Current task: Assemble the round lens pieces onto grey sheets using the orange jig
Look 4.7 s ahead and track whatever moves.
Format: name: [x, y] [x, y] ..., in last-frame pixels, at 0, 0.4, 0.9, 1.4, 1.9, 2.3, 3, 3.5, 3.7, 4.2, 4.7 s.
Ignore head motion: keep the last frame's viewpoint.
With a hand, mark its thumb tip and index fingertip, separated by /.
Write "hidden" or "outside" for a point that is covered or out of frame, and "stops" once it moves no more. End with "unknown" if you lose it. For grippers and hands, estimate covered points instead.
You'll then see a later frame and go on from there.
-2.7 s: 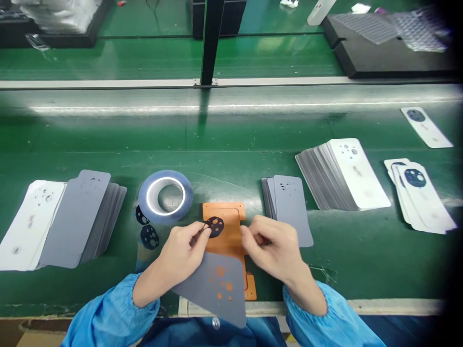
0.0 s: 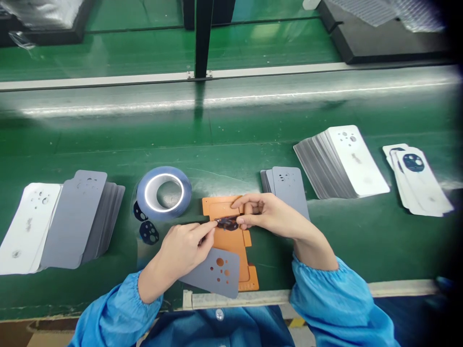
grey sheet with white reverse: [212, 272] [211, 273] [210, 272] [210, 272] [212, 271] [212, 267] [233, 257] [229, 253] [229, 255] [227, 252] [250, 185]
round black lens piece: [227, 223] [224, 217] [226, 219] [226, 218] [226, 220] [267, 88] stops
left hand: [209, 230]/[216, 224] [208, 230]/[217, 225] [208, 228]/[216, 225] [209, 228]/[217, 225] [210, 225]/[213, 233] [206, 223]/[202, 231] [221, 240]/[213, 200] [218, 233]/[221, 204] [218, 234]/[219, 205] [220, 233]/[205, 201] [202, 241]/[194, 199]
right hand: [236, 219]/[235, 212] [237, 219]/[242, 219] [240, 221]/[246, 223] [237, 216]/[243, 218] [237, 217]/[243, 219] [234, 260]/[232, 239] [238, 226]/[213, 213] [233, 237]/[213, 219] [238, 245]/[223, 225] [235, 255]/[239, 227] [255, 183]/[259, 163]

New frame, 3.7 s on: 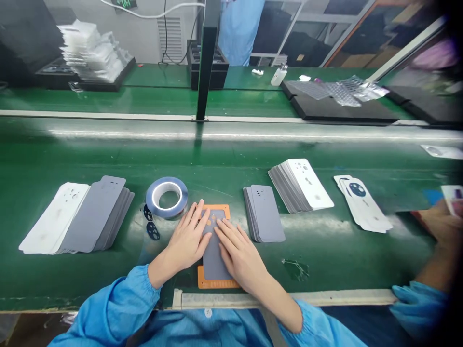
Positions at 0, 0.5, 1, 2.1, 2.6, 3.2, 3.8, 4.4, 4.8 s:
grey sheet with white reverse: [216, 248] [214, 244] [232, 193] [233, 146] [233, 146] [233, 146] [239, 141] [243, 137] [243, 137]
round black lens piece: [153, 230] [153, 230] [153, 230] [176, 209] [183, 209] [258, 124] [250, 123] [232, 201] [221, 218]
left hand: [208, 233]/[210, 209] [210, 233]/[199, 205] [195, 229]/[192, 200] [181, 211]/[179, 212] [183, 216]/[184, 219] [184, 207]/[178, 184] [181, 205]/[176, 184] [188, 213]/[192, 199] [203, 222]/[205, 226]
right hand: [224, 243]/[212, 226] [221, 250]/[225, 227] [235, 190]/[240, 178] [193, 208]/[187, 204] [186, 211]/[182, 203] [235, 149]/[255, 129] [238, 145]/[252, 127] [237, 203]/[239, 205] [229, 221]/[226, 205]

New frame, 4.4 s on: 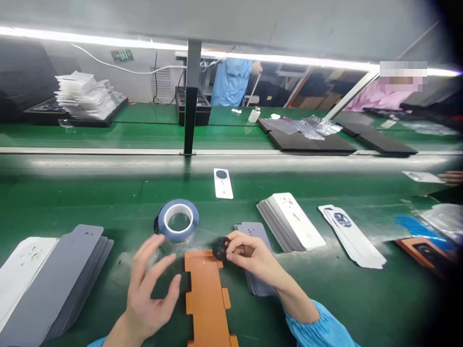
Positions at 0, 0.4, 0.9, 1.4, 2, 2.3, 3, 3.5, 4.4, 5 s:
round black lens piece: [221, 249] [212, 267] [205, 284] [202, 275] [204, 272] [205, 271] [205, 272] [205, 271] [204, 278] [205, 275]
left hand: [172, 271]/[176, 257] [192, 277]/[193, 281] [197, 282]/[195, 294] [194, 271]/[189, 283] [193, 270]/[183, 270] [194, 272]/[184, 272] [195, 274]/[183, 274] [195, 273]/[184, 276] [193, 275]/[185, 276] [179, 249]/[172, 224]
right hand: [227, 255]/[230, 255] [220, 274]/[216, 252] [213, 286]/[209, 267] [211, 269]/[209, 262] [210, 265]/[211, 263] [210, 264]/[211, 262] [217, 262]/[220, 260] [217, 267]/[222, 267] [233, 257]/[237, 261] [211, 269]/[223, 274]

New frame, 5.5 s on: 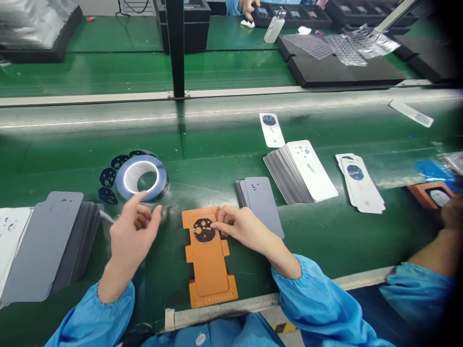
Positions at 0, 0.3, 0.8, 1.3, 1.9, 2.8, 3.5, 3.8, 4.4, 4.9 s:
round black lens piece: [204, 230] [204, 229] [204, 230] [203, 230] [203, 230] hidden hidden hidden [202, 157] [201, 128]
grey sheet with white reverse: [264, 205] [264, 205] [264, 205] [264, 205] [257, 248] [203, 259] [206, 256] [195, 269] [207, 175] [206, 139]
left hand: [160, 211]/[152, 198] [205, 250]/[209, 241] [206, 253]/[208, 245] [205, 258]/[207, 249] [181, 233]/[179, 226] [191, 242]/[184, 212] [191, 241]/[197, 222] [173, 232]/[184, 231] [141, 227]/[129, 209] [142, 211]/[150, 208]
right hand: [212, 224]/[222, 228] [212, 223]/[222, 227] [210, 219]/[221, 224] [256, 198]/[257, 173] [258, 205]/[256, 192] [212, 234]/[211, 223] [222, 251]/[211, 233] [222, 287]/[207, 268] [211, 179]/[211, 171] [198, 160]/[200, 159]

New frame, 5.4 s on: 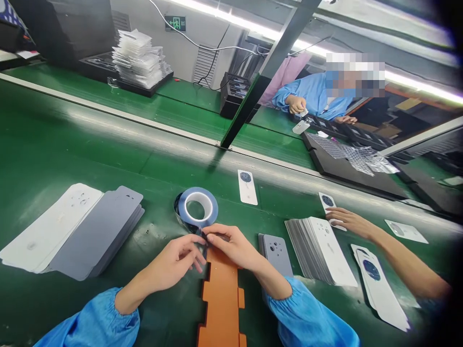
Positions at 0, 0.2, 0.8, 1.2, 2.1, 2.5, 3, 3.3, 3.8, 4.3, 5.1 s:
round black lens piece: [200, 237] [201, 242] [225, 254] [228, 265] [225, 269] [224, 270] [224, 270] [224, 269] [224, 270] [224, 270] hidden
grey sheet with white reverse: [277, 254] [277, 254] [277, 254] [277, 254] [277, 254] [277, 254] [277, 254] [277, 254] [277, 254] [277, 254] [225, 300]
left hand: [199, 252]/[206, 245] [198, 253]/[206, 242] [189, 244]/[188, 229] [211, 261]/[206, 276] [214, 264]/[204, 266] [214, 265]/[204, 267] [216, 265]/[205, 266] [216, 266]/[205, 267] [217, 266]/[205, 268] [212, 269]/[204, 269] [220, 274]/[213, 241]
right hand: [206, 235]/[200, 234] [203, 245]/[200, 233] [232, 250]/[230, 257] [241, 267]/[239, 276] [235, 274]/[242, 270] [235, 273]/[243, 270] [235, 274]/[247, 273] [239, 270]/[250, 274] [253, 266]/[255, 268] [279, 253]/[279, 238] [237, 269]/[231, 260]

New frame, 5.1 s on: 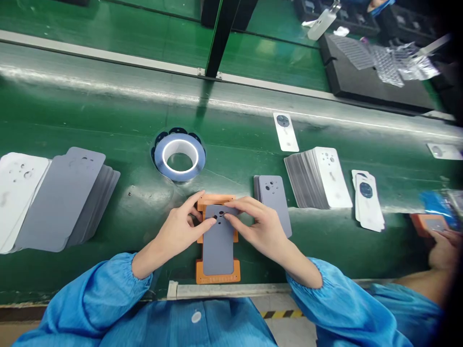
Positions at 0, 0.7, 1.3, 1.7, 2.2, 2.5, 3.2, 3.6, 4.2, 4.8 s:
round black lens piece: hidden hidden [205, 216] [233, 146] [229, 111] [239, 110] stops
grey sheet with white reverse: [218, 240] [218, 239] [204, 243] [233, 167] [229, 123] [240, 123] stops
round black lens piece: hidden hidden hidden hidden hidden hidden [193, 214] [227, 224] [220, 214] [220, 213]
left hand: [212, 220]/[204, 192] [208, 216]/[205, 194] [206, 215]/[205, 223] [190, 214]/[187, 189] [167, 189]/[149, 165] [169, 197]/[157, 170] [196, 235]/[202, 222] [180, 202]/[176, 188] [199, 217]/[206, 213] [204, 221]/[209, 217]
right hand: [229, 213]/[223, 206] [235, 236]/[226, 221] [227, 245]/[221, 227] [241, 169]/[239, 160] [234, 125]/[235, 122] [203, 175]/[216, 188] [203, 209]/[198, 206] [233, 217]/[232, 225] [229, 212]/[229, 208] [228, 212]/[230, 209]

